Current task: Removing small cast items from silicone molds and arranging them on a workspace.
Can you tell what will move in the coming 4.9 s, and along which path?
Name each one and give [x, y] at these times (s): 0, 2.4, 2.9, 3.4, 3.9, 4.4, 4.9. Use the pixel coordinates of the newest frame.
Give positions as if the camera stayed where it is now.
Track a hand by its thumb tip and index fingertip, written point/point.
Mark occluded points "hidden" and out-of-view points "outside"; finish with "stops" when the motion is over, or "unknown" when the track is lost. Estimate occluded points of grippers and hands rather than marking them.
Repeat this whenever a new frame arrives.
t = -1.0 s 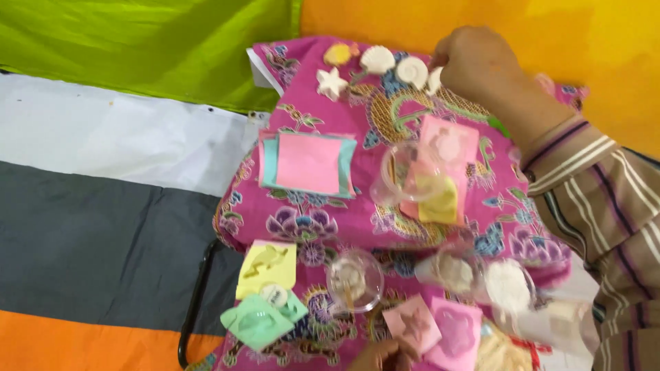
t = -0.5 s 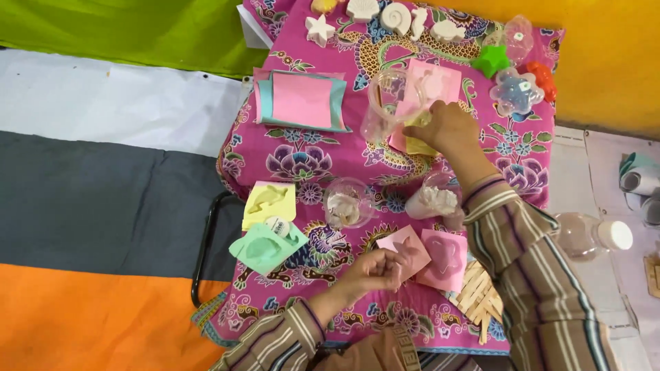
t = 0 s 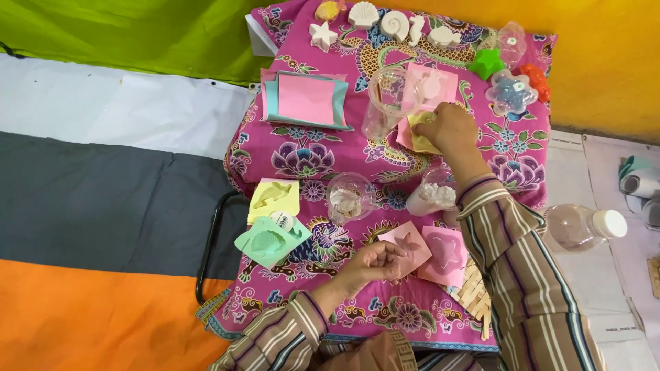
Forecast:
yellow spiral shell silicone mold: [421, 132] [421, 132] [421, 132] [421, 132] [417, 139] [460, 145] [380, 250]
pink paper square with oval stain: [404, 134] [404, 134] [404, 134] [404, 134] [399, 134] [445, 135] [369, 254]
right hand: [412, 133]/[436, 117] [329, 55]/[322, 34] [324, 40]/[324, 19] [431, 82]/[441, 77] [405, 134]/[427, 127] [449, 142]/[473, 125] [372, 258]/[387, 231]

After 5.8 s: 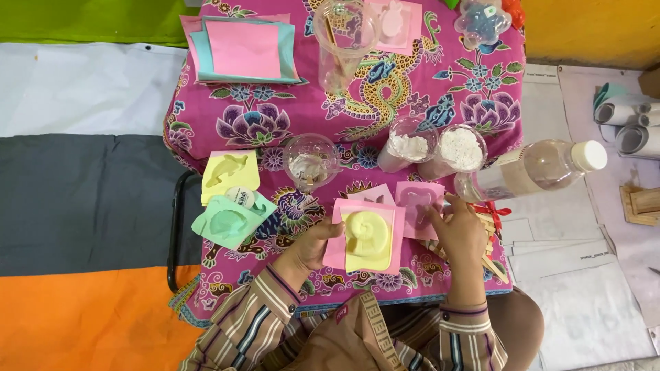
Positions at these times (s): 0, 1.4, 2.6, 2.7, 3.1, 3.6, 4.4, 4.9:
yellow spiral shell silicone mold: [368, 239] [379, 266] [377, 275] [379, 275] [391, 268] [382, 256] [380, 245] [372, 229]
pink paper square with oval stain: [364, 236] [368, 268] [374, 273] [374, 274] [380, 268] [346, 252] [365, 245] [360, 221]
pink paper square with star-shaped stain: [419, 208] [229, 45] [255, 61] stops
pink starfish silicone mold: [373, 197] [373, 197] [374, 207] [375, 209] [340, 166] [244, 164] stops
left hand: [348, 225]/[368, 212] [371, 255]/[387, 243] [371, 264]/[381, 246] [375, 265]/[384, 249] [371, 253]/[379, 237] [366, 247]/[377, 232] [365, 249]/[384, 227] [359, 239]/[368, 227]
right hand: [424, 210]/[445, 200] [271, 47]/[260, 59] [379, 210]/[388, 196] [381, 210]/[388, 199] [370, 167]/[366, 154] [230, 142]/[227, 148] [269, 157]/[260, 139] [385, 225]/[389, 211]

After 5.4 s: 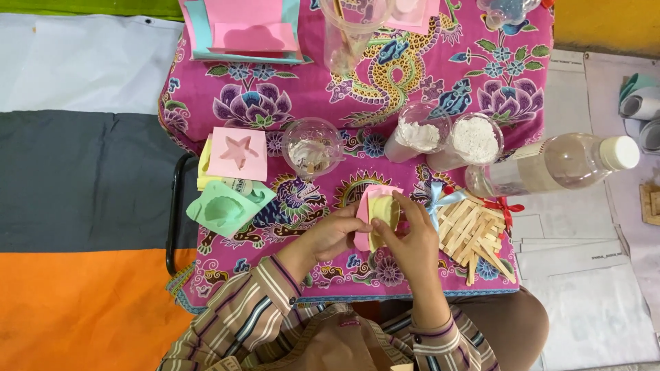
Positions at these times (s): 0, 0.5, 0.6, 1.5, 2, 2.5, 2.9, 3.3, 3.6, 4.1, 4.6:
yellow spiral shell silicone mold: [383, 215] [387, 209] [389, 208] [403, 214] [406, 215] [408, 214] [410, 215] [409, 212] [408, 210] [405, 205] [411, 211]
pink paper square with oval stain: [369, 213] [369, 208] [369, 207] [377, 209] [380, 208] [383, 206] [382, 208] [397, 219] [386, 223] [376, 222] [381, 225]
left hand: [371, 232]/[383, 209] [376, 211]/[378, 191] [374, 212]/[373, 183] [370, 229]/[375, 183] [369, 229]/[375, 183] [366, 227]/[372, 184] [366, 223]/[371, 183] [372, 213]/[362, 188] [371, 214]/[363, 198] [371, 211]/[361, 203] [369, 214]/[357, 201]
right hand: [374, 221]/[396, 194] [382, 213]/[403, 189] [383, 211]/[403, 187] [397, 219]/[403, 188] [405, 219]/[399, 192] [412, 217]/[402, 193] [415, 218]/[405, 194] [417, 226]/[411, 201] [408, 228]/[400, 203] [399, 229]/[397, 194] [404, 225]/[407, 196]

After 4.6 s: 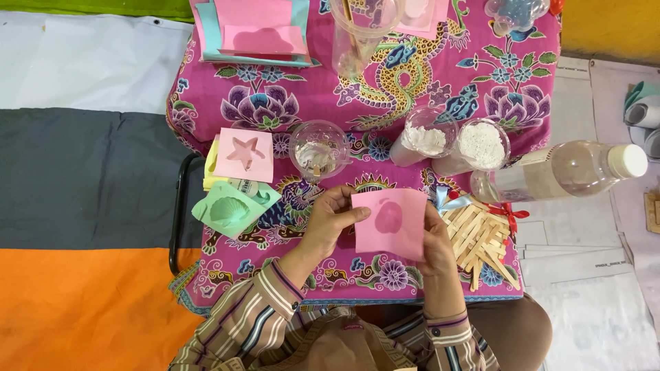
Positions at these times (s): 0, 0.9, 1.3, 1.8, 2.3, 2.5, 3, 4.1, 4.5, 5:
yellow spiral shell silicone mold: [415, 212] [425, 223] [395, 231] [390, 216] [387, 214] [386, 213] [386, 213] [384, 205] [383, 213] [373, 220]
pink paper square with oval stain: [389, 222] [376, 221] [373, 236] stops
white spiral shell cast: hidden [423, 217] [393, 228] [388, 214] [385, 211] [384, 210] [385, 211] [385, 201] [382, 209] [373, 218]
left hand: [373, 214]/[361, 201] [356, 210]/[351, 185] [374, 209]/[378, 207] [374, 201]/[374, 205] [364, 197]/[364, 201] [364, 197]/[364, 202] [362, 195]/[362, 201] [362, 195]/[362, 199] [362, 196]/[362, 200] [366, 196]/[370, 196]
right hand: [407, 226]/[411, 197] [451, 227]/[431, 206] [416, 233]/[397, 217] [417, 221]/[412, 211] [410, 226]/[409, 224] [410, 226]/[409, 223] [410, 228]/[410, 227] [408, 221]/[406, 222] [415, 207]/[410, 198] [400, 207]/[398, 208]

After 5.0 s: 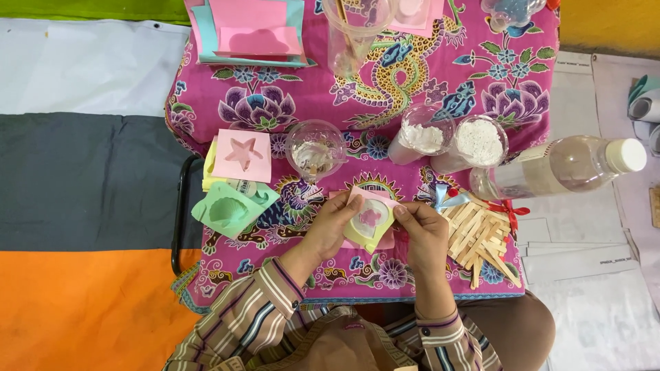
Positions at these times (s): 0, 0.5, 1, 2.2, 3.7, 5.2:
left hand: [362, 196]/[367, 196] [360, 196]/[365, 198] [360, 194]/[365, 199] [360, 193]/[372, 202] [354, 194]/[351, 199] [355, 195]/[357, 199]
right hand: [396, 206]/[394, 208] [397, 208]/[394, 211] [397, 208]/[394, 210] [398, 212]/[392, 218] [400, 204]/[397, 193] [380, 224]/[384, 209]

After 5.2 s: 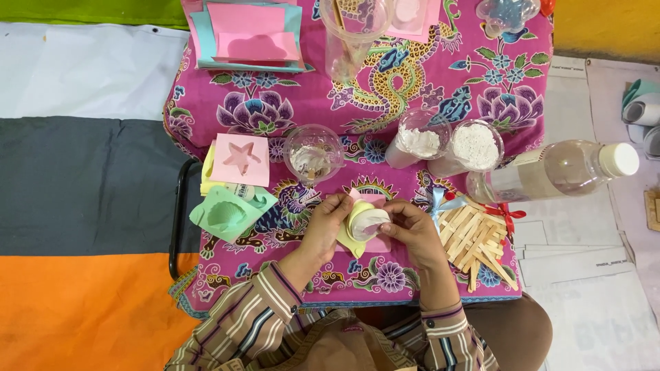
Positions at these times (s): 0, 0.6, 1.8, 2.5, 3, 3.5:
yellow spiral shell silicone mold: [357, 227] [353, 218] [368, 227] [353, 246] stops
white spiral shell cast: [370, 223] [369, 225] [400, 219] [379, 214] [374, 226] [370, 243]
left hand: [353, 199]/[355, 202] [344, 194]/[350, 199] [366, 214]/[369, 206] [370, 218]/[355, 179] [371, 224]/[357, 182] [369, 231]/[361, 185]
right hand: [377, 227]/[381, 212] [375, 236]/[381, 219] [408, 229]/[412, 228] [381, 229]/[378, 228] [382, 243]/[378, 211] [376, 243]/[356, 220]

